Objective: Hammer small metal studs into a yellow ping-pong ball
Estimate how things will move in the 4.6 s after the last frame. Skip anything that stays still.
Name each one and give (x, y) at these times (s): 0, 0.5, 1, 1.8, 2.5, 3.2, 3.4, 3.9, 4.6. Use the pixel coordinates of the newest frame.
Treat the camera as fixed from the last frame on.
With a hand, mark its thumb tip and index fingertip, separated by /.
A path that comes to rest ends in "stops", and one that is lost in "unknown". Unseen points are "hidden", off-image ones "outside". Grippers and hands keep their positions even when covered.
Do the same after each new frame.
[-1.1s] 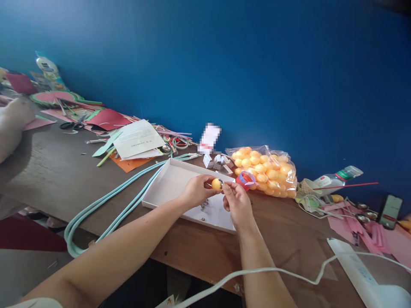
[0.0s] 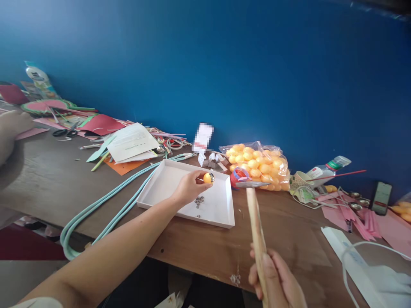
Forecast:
small hammer with wooden handle: (258, 240) (230, 222) (227, 221) stops
right hand: (263, 254)/(254, 251) (235, 242)/(229, 240) (231, 242)/(227, 239) (232, 244)/(228, 238) (230, 243)/(226, 237) (230, 243)/(227, 236) (230, 243)/(226, 236) (229, 242)/(226, 236) (229, 240)/(226, 234)

